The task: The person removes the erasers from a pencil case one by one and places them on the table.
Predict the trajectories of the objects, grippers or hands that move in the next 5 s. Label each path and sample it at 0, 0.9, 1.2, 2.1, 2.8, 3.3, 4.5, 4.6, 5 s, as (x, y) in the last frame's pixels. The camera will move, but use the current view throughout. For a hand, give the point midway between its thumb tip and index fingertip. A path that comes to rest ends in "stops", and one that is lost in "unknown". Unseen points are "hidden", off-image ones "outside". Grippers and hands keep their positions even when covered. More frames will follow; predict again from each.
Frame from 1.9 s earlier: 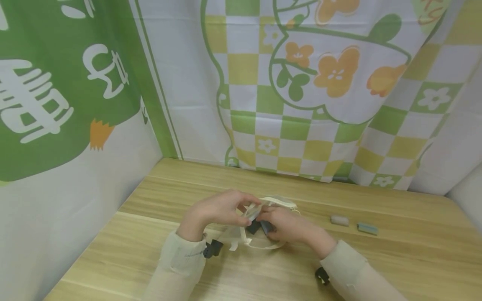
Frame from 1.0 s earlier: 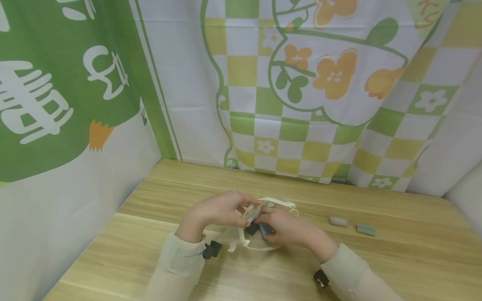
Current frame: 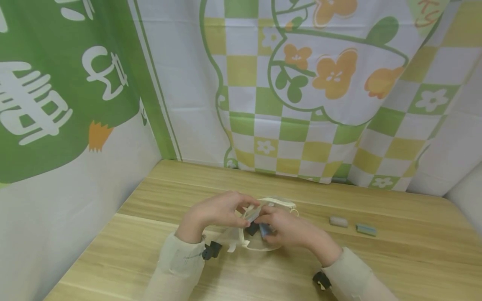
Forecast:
blue eraser: (265, 230) (267, 232) (269, 233) (276, 235) (280, 234) (284, 234) (293, 233) (295, 233) (299, 232)
right hand: (252, 228) (255, 230) (256, 231) (263, 232) (268, 233) (270, 232) (280, 231) (281, 231) (285, 229)

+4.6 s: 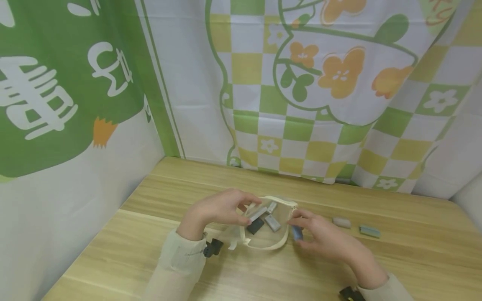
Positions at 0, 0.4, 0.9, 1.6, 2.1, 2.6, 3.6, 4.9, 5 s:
blue eraser: (297, 233) (302, 232) (307, 232) (316, 231) (322, 231) (329, 232) (336, 234) stops
right hand: (283, 231) (288, 229) (292, 229) (303, 228) (308, 228) (314, 228) (321, 230) (322, 236) (322, 236)

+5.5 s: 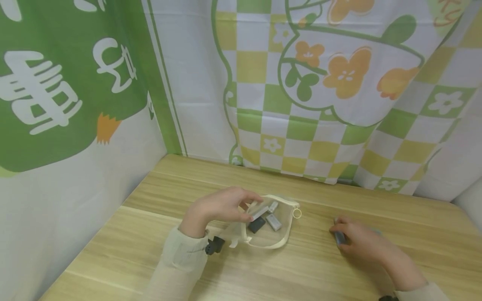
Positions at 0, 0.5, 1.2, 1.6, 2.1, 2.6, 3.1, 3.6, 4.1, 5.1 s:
right hand: (324, 237) (324, 230) (309, 222) (299, 220) (286, 220) (274, 222) (268, 223) stops

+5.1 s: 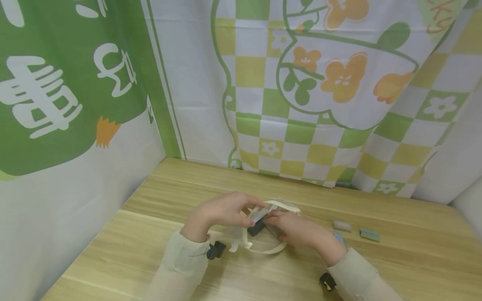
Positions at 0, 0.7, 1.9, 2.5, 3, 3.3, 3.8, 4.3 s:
light grey eraser: (274, 229) (276, 231) (276, 235) (278, 235) (280, 236) (284, 236) (289, 237) (293, 240)
right hand: (265, 227) (264, 230) (267, 232) (269, 233) (272, 233) (274, 233) (278, 234) (281, 238)

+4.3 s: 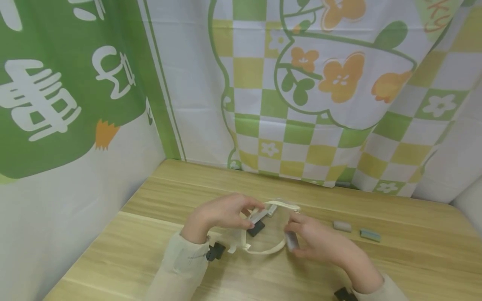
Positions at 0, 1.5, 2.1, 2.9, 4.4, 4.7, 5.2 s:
light grey eraser: (291, 241) (317, 244) (328, 242) (342, 243) (356, 246) stops
right hand: (281, 239) (304, 244) (315, 239) (329, 240) (343, 243) (343, 245) (343, 247)

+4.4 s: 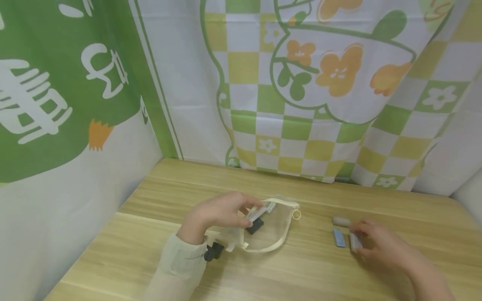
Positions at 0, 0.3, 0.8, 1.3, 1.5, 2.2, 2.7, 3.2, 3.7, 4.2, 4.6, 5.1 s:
right hand: (342, 240) (343, 242) (342, 244) (343, 245) (342, 245) (343, 244) (340, 240) (333, 235) (322, 229) (307, 226) (296, 227) (283, 226)

